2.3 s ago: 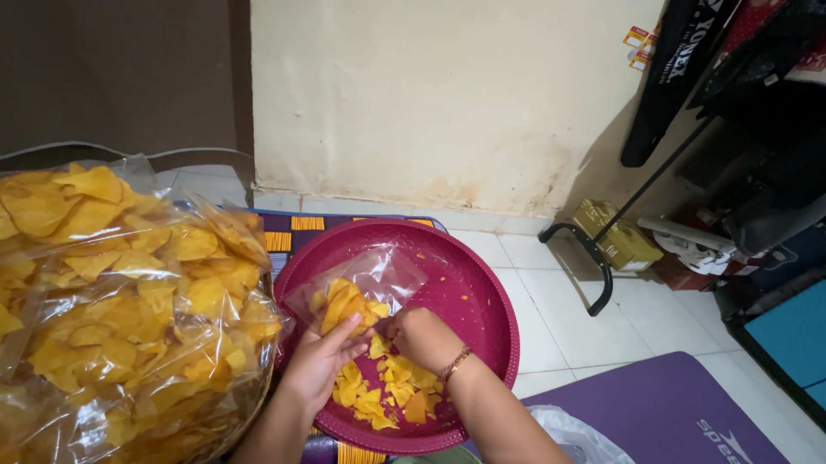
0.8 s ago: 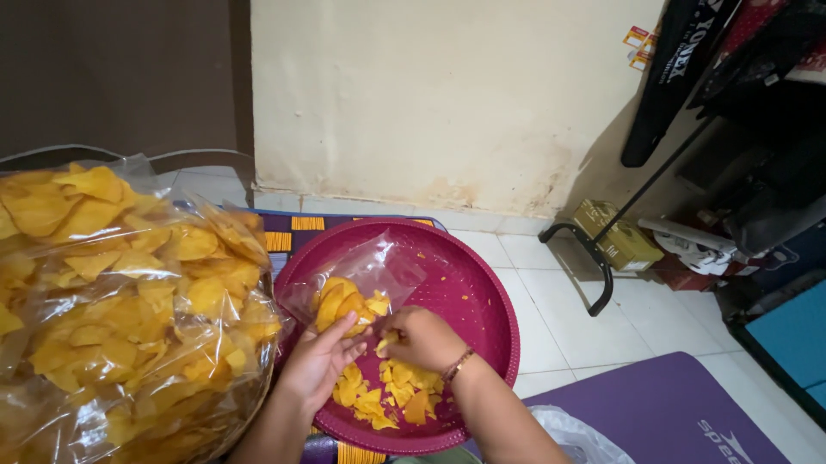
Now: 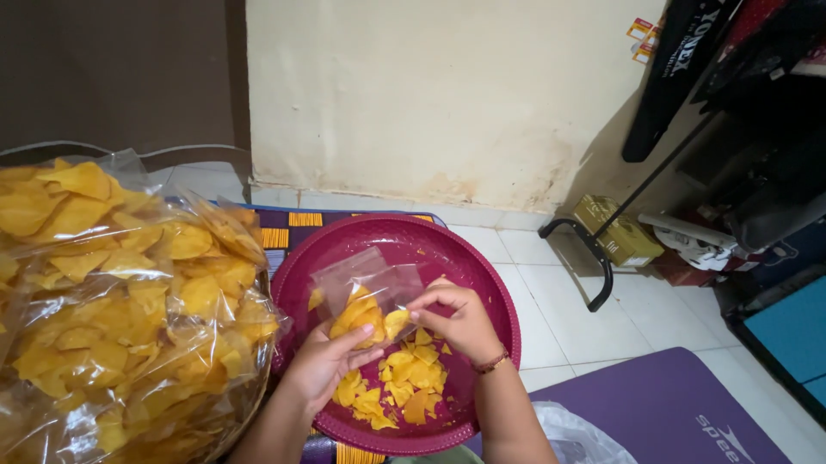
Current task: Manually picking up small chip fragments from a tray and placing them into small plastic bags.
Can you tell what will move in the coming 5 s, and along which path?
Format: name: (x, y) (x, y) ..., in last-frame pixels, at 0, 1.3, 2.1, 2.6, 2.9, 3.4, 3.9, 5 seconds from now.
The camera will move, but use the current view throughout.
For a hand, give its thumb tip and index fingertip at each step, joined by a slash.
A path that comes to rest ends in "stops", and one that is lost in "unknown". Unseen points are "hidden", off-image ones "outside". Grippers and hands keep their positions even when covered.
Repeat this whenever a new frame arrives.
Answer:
small clear plastic bag of chips: (372, 309) (360, 300) (358, 298) (359, 297) (374, 308) (382, 327) (362, 300) (374, 309)
yellow chip fragment: hidden hidden (404, 362) (419, 295) (408, 307) hidden hidden hidden
yellow chip fragment: hidden hidden hidden hidden hidden hidden (394, 342) (419, 294)
left hand: (369, 331)/(374, 323) (357, 328)/(360, 315) (356, 324)/(360, 309) (356, 323)/(359, 305) (370, 331)/(368, 319) (382, 345)/(370, 321) (358, 325)/(363, 313) (368, 331)/(367, 322)
right hand: (412, 318)/(411, 309) (403, 375)/(401, 362) (410, 372)/(398, 354) (428, 297)/(428, 298) (416, 309)/(418, 308) (393, 335)/(396, 327) (398, 356)/(388, 330) (423, 302)/(428, 305)

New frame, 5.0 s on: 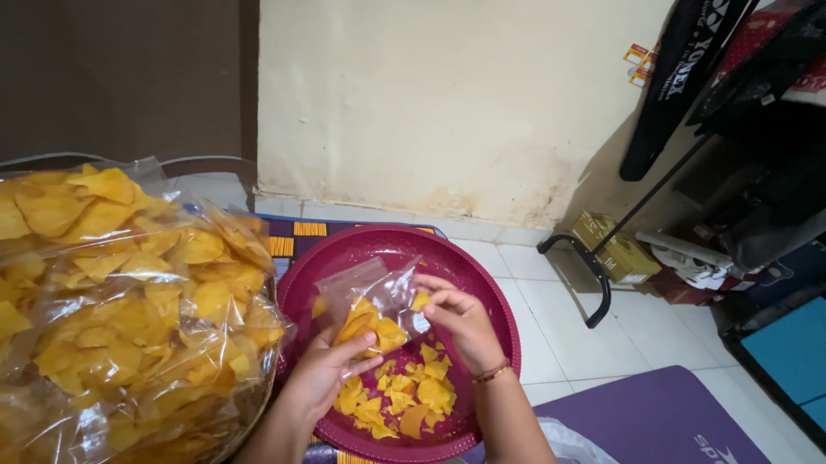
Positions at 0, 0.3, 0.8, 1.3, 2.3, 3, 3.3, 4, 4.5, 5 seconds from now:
yellow chip fragment: (421, 302) (401, 322) hidden hidden hidden hidden hidden hidden hidden hidden
small orange chip fragment: hidden hidden hidden hidden hidden (445, 283) (407, 311) hidden hidden hidden
right hand: (424, 310)/(429, 313) (407, 328)/(406, 326) (414, 316)/(412, 312) (408, 390)/(401, 367) (405, 371)/(393, 365) (448, 290)/(450, 279) (416, 313)/(414, 304) (437, 296)/(425, 290) (415, 355)/(430, 337) (409, 399)/(407, 370)

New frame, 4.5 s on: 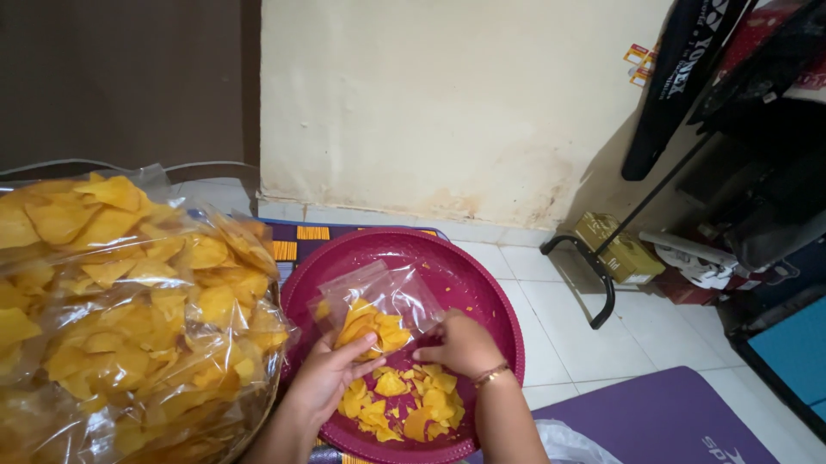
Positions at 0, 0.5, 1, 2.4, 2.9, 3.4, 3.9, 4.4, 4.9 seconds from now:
small clear plastic bag of chips: (382, 317) (382, 318) (381, 318) (394, 335) (377, 315) (375, 313) (387, 325) stops
yellow chip fragment: hidden hidden hidden hidden (424, 354) (429, 331) (435, 307) (401, 339) hidden
left hand: (371, 340)/(370, 334) (370, 339)/(367, 334) (368, 339)/(366, 333) (388, 357)/(382, 334) (369, 337)/(368, 329) (368, 336)/(364, 328) (379, 347)/(376, 339) (383, 355)/(376, 337) (383, 353)/(374, 338)
right hand: (417, 359)/(432, 340) (412, 403)/(409, 374) (413, 354)/(412, 357) (404, 349)/(419, 345) (430, 325)/(427, 315) (421, 346)/(418, 344) (441, 308)/(443, 309) (408, 345)/(416, 342) (420, 314)/(408, 317)

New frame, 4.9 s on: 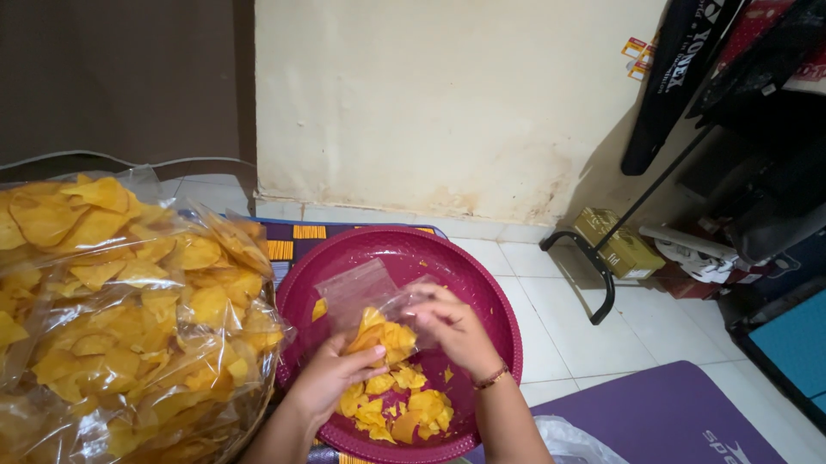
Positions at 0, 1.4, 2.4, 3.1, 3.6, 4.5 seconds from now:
small clear plastic bag of chips: (386, 330) (369, 312) (383, 325) (381, 317) (359, 309) (367, 313)
yellow chip fragment: hidden (396, 365) (406, 327) hidden hidden hidden
left hand: (380, 352)/(371, 337) (363, 336)/(359, 328) (379, 349)/(369, 333) (372, 343)/(368, 334) (355, 333)/(356, 325) (362, 339)/(365, 327)
right hand: (416, 313)/(405, 315) (411, 366)/(405, 362) (409, 328)/(412, 324) (436, 299)/(429, 291) (414, 376)/(402, 367) (419, 361)/(407, 349)

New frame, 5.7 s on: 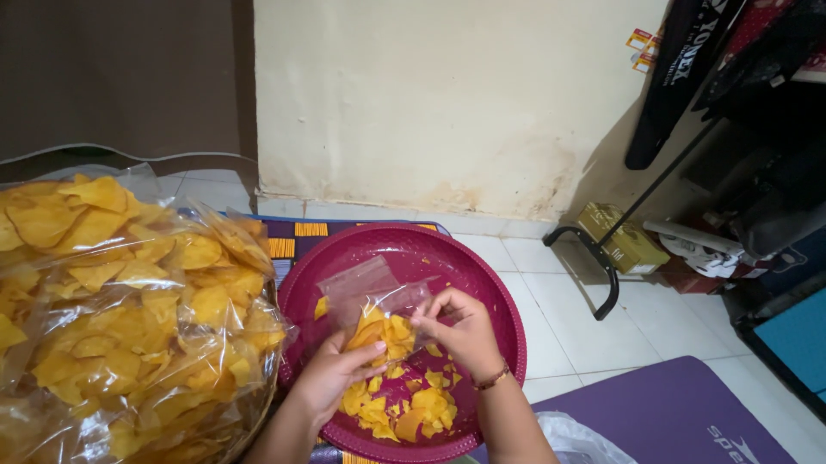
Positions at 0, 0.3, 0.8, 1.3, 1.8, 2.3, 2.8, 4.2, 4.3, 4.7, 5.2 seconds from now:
small clear plastic bag of chips: (385, 327) (385, 322) (397, 306) (403, 315) (398, 326) (357, 297) (360, 300) (395, 336) (398, 338) (403, 344) (395, 329)
left hand: (380, 350)/(375, 335) (377, 345)/(374, 340) (373, 342)/(362, 314) (370, 333)/(379, 314) (357, 321)/(374, 301) (347, 325)/(338, 297) (343, 321)/(339, 296) (381, 348)/(378, 319) (384, 353)/(383, 321) (387, 361)/(389, 325) (379, 345)/(377, 313)
right hand: (416, 321)/(430, 320) (437, 300)/(439, 294) (440, 297)/(424, 296) (436, 301)/(417, 306) (426, 306)/(410, 304) (395, 343)/(391, 343) (381, 386)/(369, 380) (434, 305)/(436, 305) (440, 301)/(439, 298) (435, 306)/(433, 303) (456, 285)/(448, 266)

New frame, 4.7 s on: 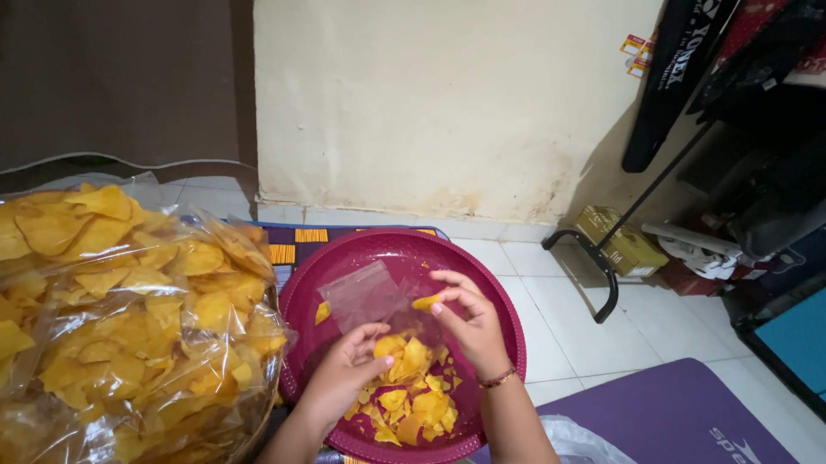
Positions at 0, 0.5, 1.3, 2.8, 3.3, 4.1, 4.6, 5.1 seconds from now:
small clear plastic bag of chips: (403, 348) (394, 333) (392, 340) (399, 348) (394, 347) (395, 349) (394, 348) (388, 343)
left hand: (386, 365)/(388, 329) (378, 349)/(376, 317) (362, 328)/(381, 318) (338, 341)/(347, 339) (358, 336)/(363, 334) (361, 337)/(362, 343) (356, 336)/(356, 320) (360, 339)/(365, 332)
right hand: (434, 310)/(432, 306) (454, 288)/(446, 269) (420, 315)/(400, 311) (442, 320)/(427, 314) (439, 321)/(419, 318) (439, 320)/(424, 323) (439, 321)/(422, 324) (435, 331)/(417, 327)

